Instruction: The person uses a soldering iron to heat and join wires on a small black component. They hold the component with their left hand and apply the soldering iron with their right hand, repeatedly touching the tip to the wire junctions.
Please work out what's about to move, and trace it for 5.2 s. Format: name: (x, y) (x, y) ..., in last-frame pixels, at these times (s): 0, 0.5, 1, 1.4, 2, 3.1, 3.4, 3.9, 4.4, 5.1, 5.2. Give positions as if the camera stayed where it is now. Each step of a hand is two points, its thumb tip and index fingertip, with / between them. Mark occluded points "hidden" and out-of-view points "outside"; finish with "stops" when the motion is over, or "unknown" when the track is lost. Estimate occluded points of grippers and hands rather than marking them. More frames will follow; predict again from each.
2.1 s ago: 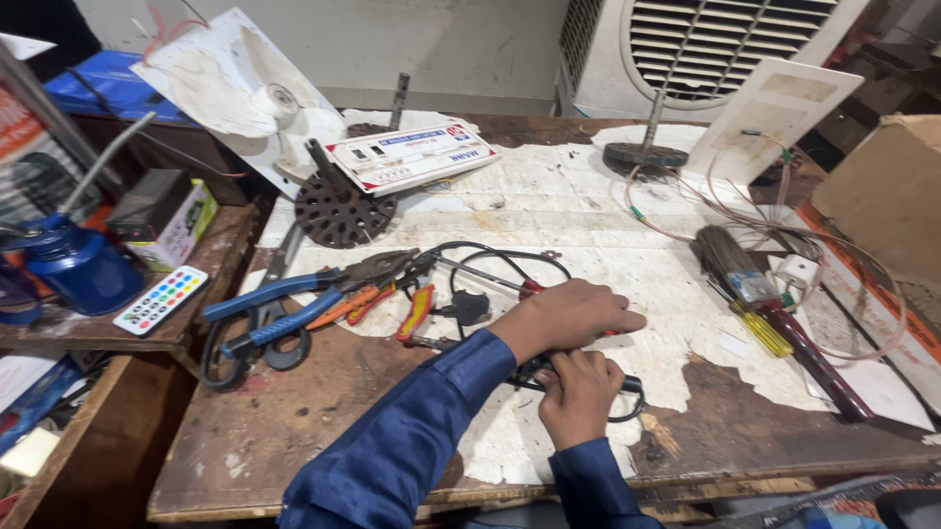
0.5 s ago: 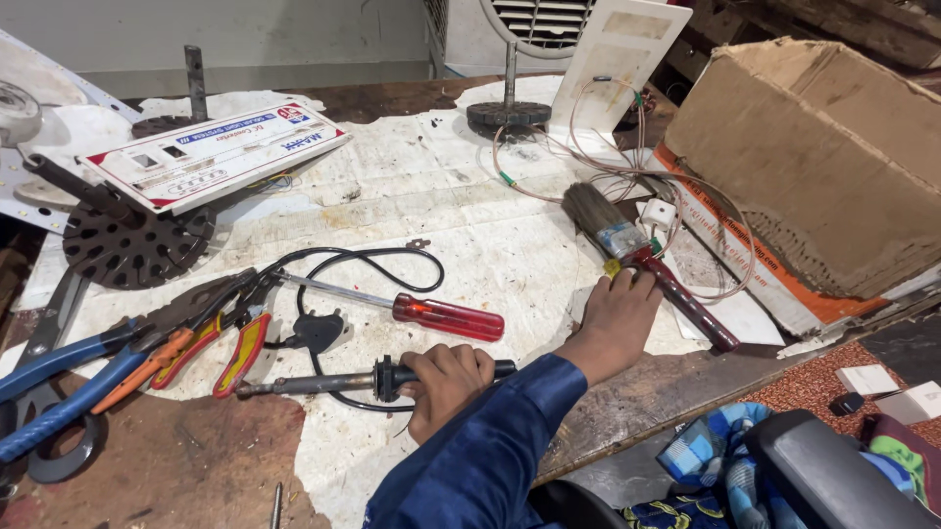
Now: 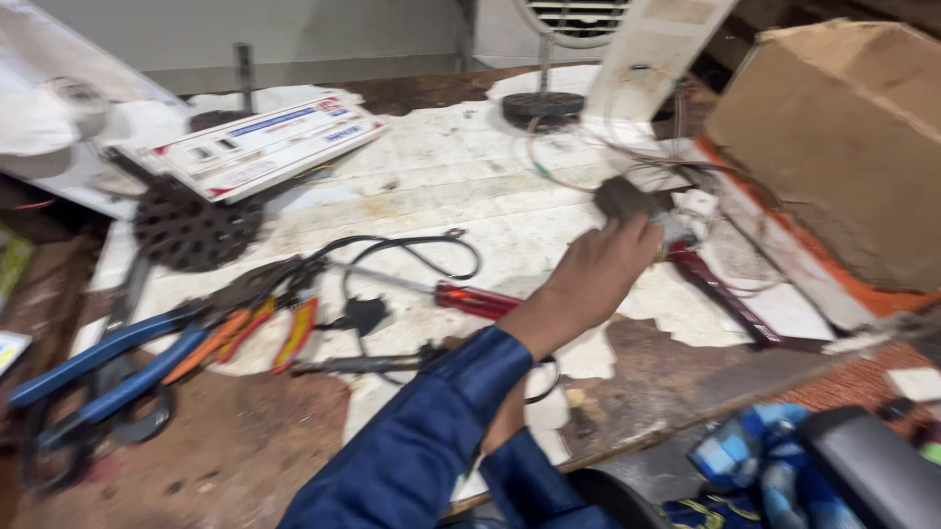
soldering iron with black handle: (426, 360) (448, 358) stops
small yellow screwdriver: (526, 267) (287, 279) (267, 338) (276, 342) (274, 339) (279, 344) (274, 344) (285, 347) (275, 351) stops
left hand: (633, 257)/(651, 234) (288, 249)/(277, 244) (259, 316)/(260, 305) (280, 321)/(277, 306) (278, 317)/(266, 311) (291, 315)/(296, 288) (285, 319)/(283, 291) (292, 325)/(298, 307) (281, 327)/(287, 303) (294, 328)/(288, 311) (285, 326)/(284, 309)
right hand: (450, 355)/(460, 326) (476, 360)/(459, 338) (472, 364)/(463, 340) (481, 365)/(467, 339) (482, 364)/(469, 342) (487, 366)/(469, 341) (476, 363)/(466, 343) stops

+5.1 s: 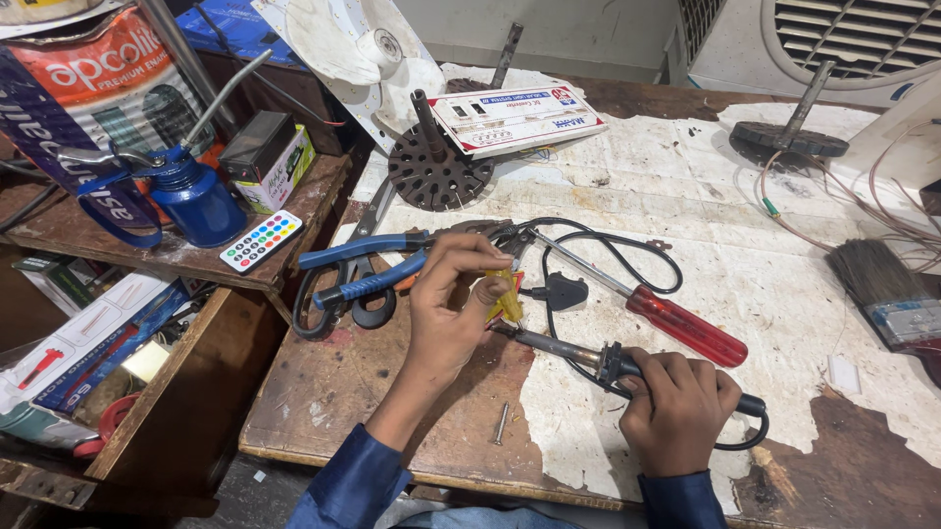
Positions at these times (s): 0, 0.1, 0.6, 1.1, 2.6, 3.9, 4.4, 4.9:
soldering iron with black handle: (610, 364) (612, 364) (613, 365) (611, 364) (614, 362) (630, 360) stops
small yellow screwdriver: (507, 297) (504, 294) (494, 286) (448, 282) (440, 286) hidden (414, 304) (437, 292)
left hand: (512, 281)/(507, 265) (506, 277)/(504, 262) (480, 259)/(487, 255) (406, 241)/(403, 233) (410, 244)/(406, 240) (443, 256)/(452, 239) (494, 282)/(501, 264) (533, 277)/(508, 269)
right hand: (638, 380)/(632, 354) (637, 380)/(631, 355) (638, 382)/(633, 356) (632, 379)/(631, 354) (641, 377)/(638, 353) (670, 390)/(663, 361) (664, 382)/(668, 363) (664, 390)/(668, 371)

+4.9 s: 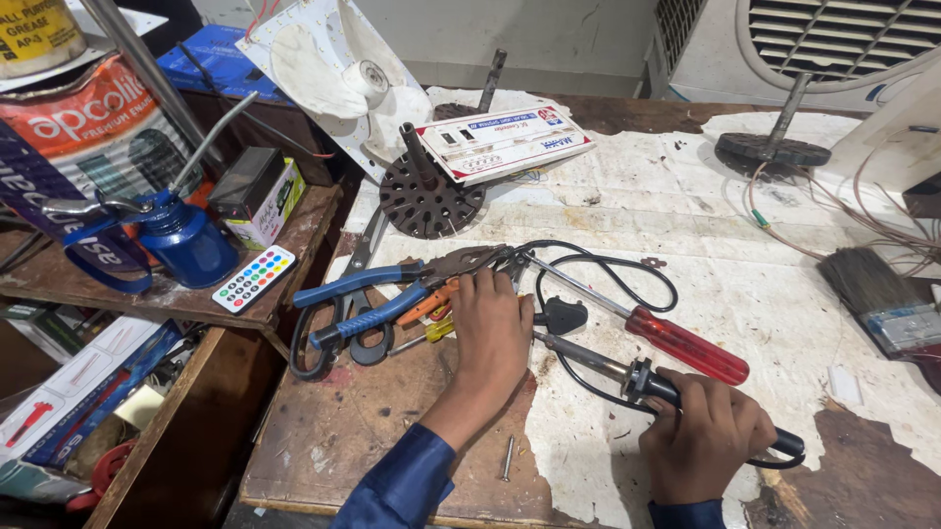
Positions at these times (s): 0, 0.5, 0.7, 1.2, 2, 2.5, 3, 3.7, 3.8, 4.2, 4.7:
left hand: (530, 300)/(505, 293) (525, 297)/(507, 292) (525, 298)/(505, 292) (527, 299)/(508, 284) (525, 300)/(510, 291) (523, 302)/(501, 258) (480, 281)/(481, 251) (467, 287)/(485, 257) (467, 287)/(485, 263) (465, 281)/(478, 259) (449, 247)/(431, 215)

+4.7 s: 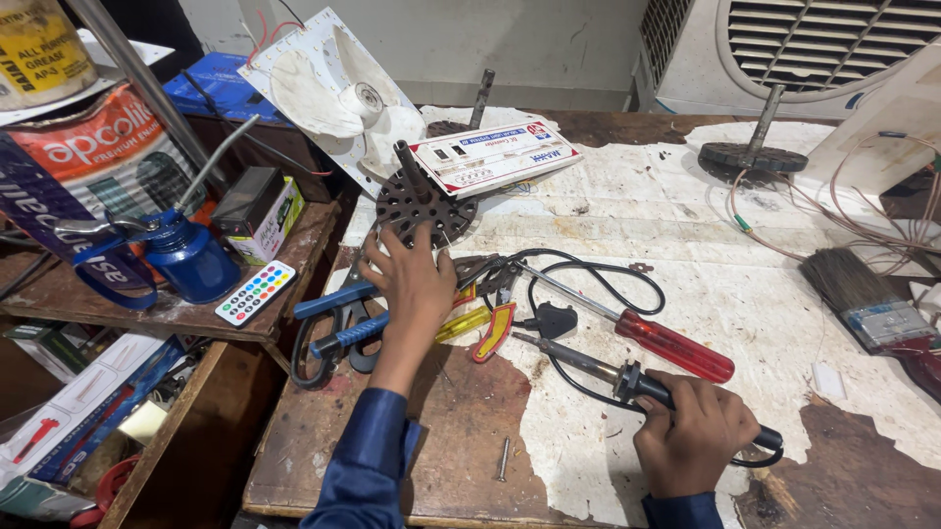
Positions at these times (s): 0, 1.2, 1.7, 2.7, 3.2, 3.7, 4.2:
soldering iron with black handle: (628, 382) (632, 384) (642, 381) (648, 378) (671, 381) (661, 380) (656, 377)
left hand: (445, 258)/(426, 228) (440, 275)/(427, 248) (440, 273)/(427, 252) (440, 260)/(429, 257) (440, 262)/(429, 258) (440, 263)/(431, 262) (444, 265)/(432, 253)
right hand: (652, 405)/(661, 388) (656, 405)/(663, 388) (669, 408)/(672, 397) (671, 408)/(679, 391) (695, 402)/(695, 386) (673, 394)/(686, 383) (667, 385)/(684, 375)

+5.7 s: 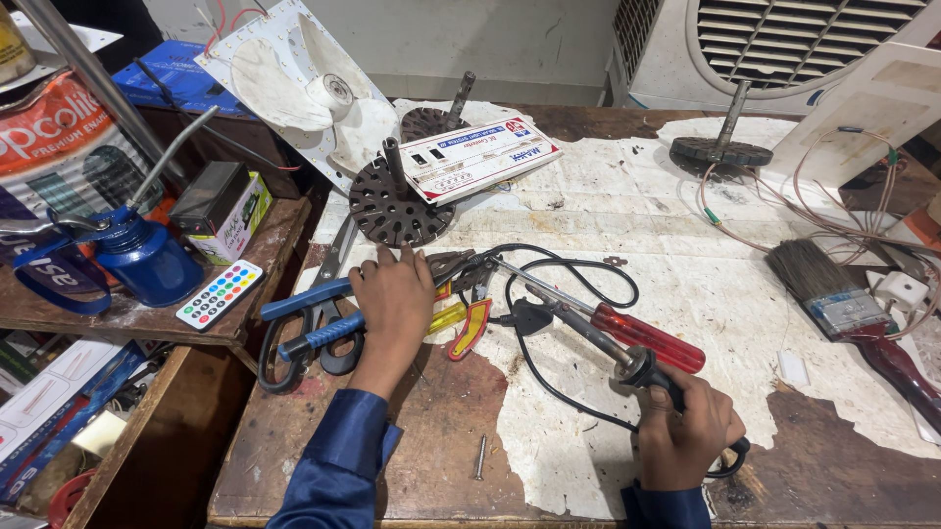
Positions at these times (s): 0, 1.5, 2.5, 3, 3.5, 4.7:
black electrical plug: (529, 317) (529, 317) (531, 314) (529, 308) (523, 281) (530, 284)
left hand: (420, 256)/(406, 248) (425, 256)/(411, 273) (525, 327)/(525, 280) (532, 323)/(524, 282) (518, 296)/(504, 266) (520, 297)/(509, 267)

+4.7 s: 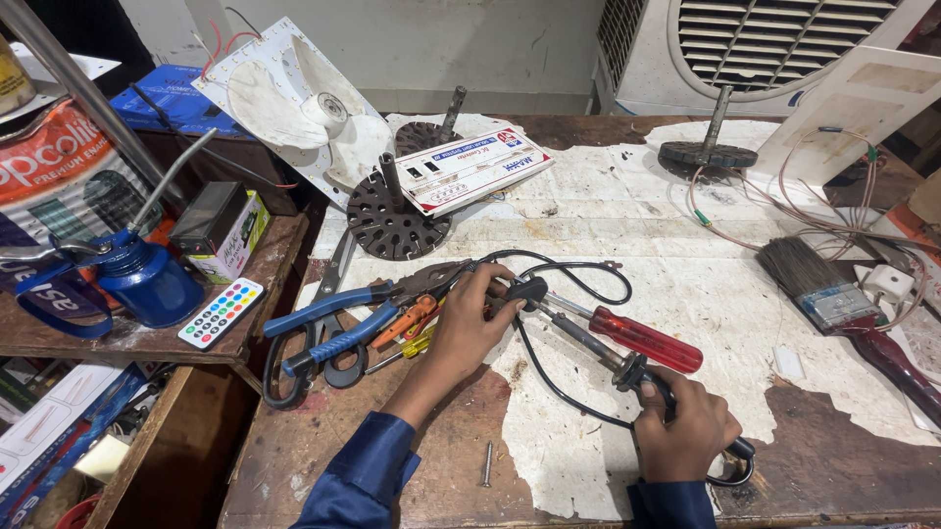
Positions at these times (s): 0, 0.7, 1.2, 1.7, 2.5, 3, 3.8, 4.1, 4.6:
soldering iron with black handle: (631, 370) (627, 370) (627, 370) (633, 369) (617, 371) (618, 372) (603, 362) (598, 346) (601, 348)
left hand: (519, 304)/(506, 275) (515, 309)/(517, 285) (520, 312)/(517, 290) (513, 305)/(513, 275) (385, 296)/(374, 263) (400, 309)/(385, 278) (500, 342)/(542, 317) (496, 334)/(537, 299) (502, 328)/(537, 302)
right hand: (641, 390)/(653, 377) (639, 385)/(652, 373) (639, 383)/(654, 375) (646, 384)/(662, 374) (630, 385)/(645, 374) (630, 385)/(643, 373) (612, 374)/(633, 359) (612, 356)/(620, 320) (592, 370)/(601, 327)

